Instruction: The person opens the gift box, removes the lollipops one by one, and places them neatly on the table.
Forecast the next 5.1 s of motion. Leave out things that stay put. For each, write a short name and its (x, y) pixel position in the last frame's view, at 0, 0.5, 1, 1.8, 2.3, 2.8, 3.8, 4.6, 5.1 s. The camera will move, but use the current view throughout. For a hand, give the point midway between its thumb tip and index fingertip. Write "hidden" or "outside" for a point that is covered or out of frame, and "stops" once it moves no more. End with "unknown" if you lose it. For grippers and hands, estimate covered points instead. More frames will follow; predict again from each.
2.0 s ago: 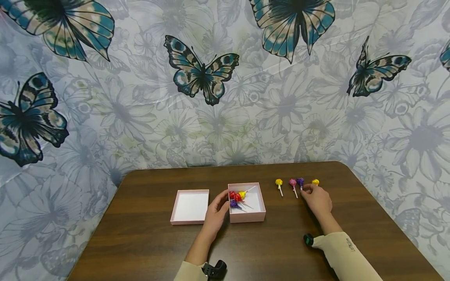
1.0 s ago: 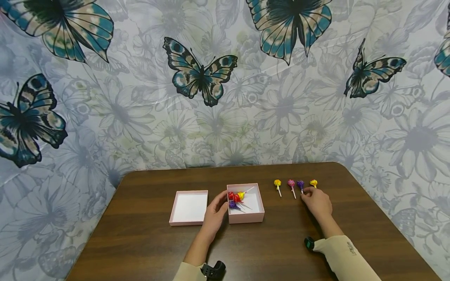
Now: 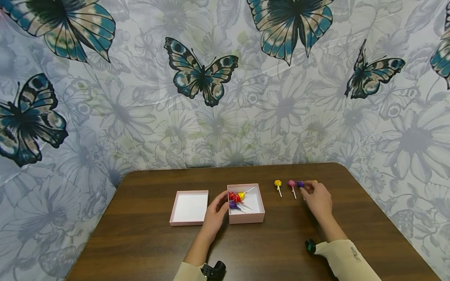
right hand: (304, 187) (292, 183) (279, 184) (261, 191) (249, 192) (243, 193) (235, 198) stops

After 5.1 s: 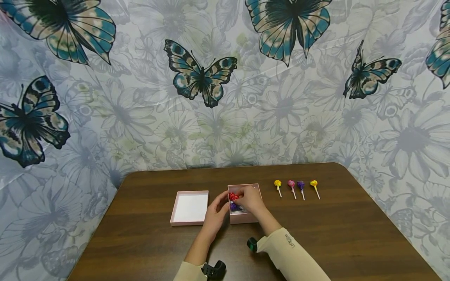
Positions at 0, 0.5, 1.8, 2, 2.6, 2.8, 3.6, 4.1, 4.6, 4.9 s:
red lollipop: (236, 197) (237, 195) (249, 185) (255, 186) (275, 188) (280, 189) (310, 195) (321, 200) stops
right hand: (234, 201) (234, 197) (247, 185) (254, 186) (274, 187) (280, 187) (310, 193) (322, 199) (325, 203) (325, 204)

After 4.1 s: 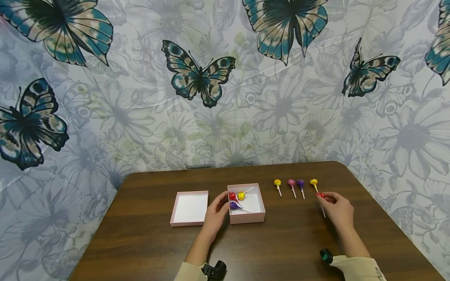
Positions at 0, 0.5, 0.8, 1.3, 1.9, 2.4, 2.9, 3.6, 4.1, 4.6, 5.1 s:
red lollipop: (321, 199) (323, 199) (324, 200) (324, 201) (324, 201) hidden hidden (327, 207) stops
right hand: (322, 198) (325, 201) (325, 203) (326, 203) (326, 203) (328, 199) (314, 185) (281, 183) (265, 184) (257, 186) (253, 188)

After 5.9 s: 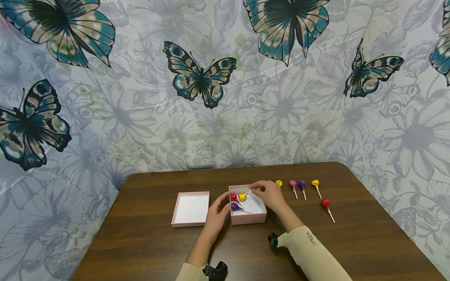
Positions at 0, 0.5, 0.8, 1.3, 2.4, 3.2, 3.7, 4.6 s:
yellow lollipop: (245, 195) (245, 196) (246, 195) (251, 189) (280, 187) (305, 195) (314, 202) (312, 208)
right hand: (251, 191) (252, 191) (252, 191) (260, 186) (295, 188) (321, 199) (329, 208) (326, 215)

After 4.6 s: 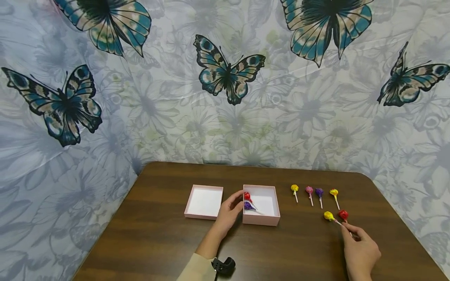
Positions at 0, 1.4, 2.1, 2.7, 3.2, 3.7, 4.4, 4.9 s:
right hand: (346, 227) (337, 231) (334, 232) (334, 231) (335, 231) (336, 225) (317, 212) (300, 203)

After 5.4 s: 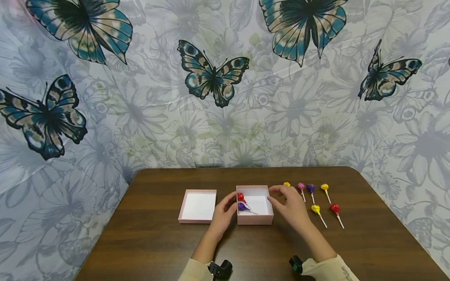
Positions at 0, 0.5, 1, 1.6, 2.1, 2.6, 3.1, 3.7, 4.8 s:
purple lollipop: (244, 208) (244, 208) (244, 208) (244, 208) (242, 207) (241, 207) (242, 207) (243, 204) (257, 191)
right hand: (270, 196) (257, 197) (246, 199) (243, 203) (242, 205) (242, 208) (241, 210) (242, 208) (256, 191)

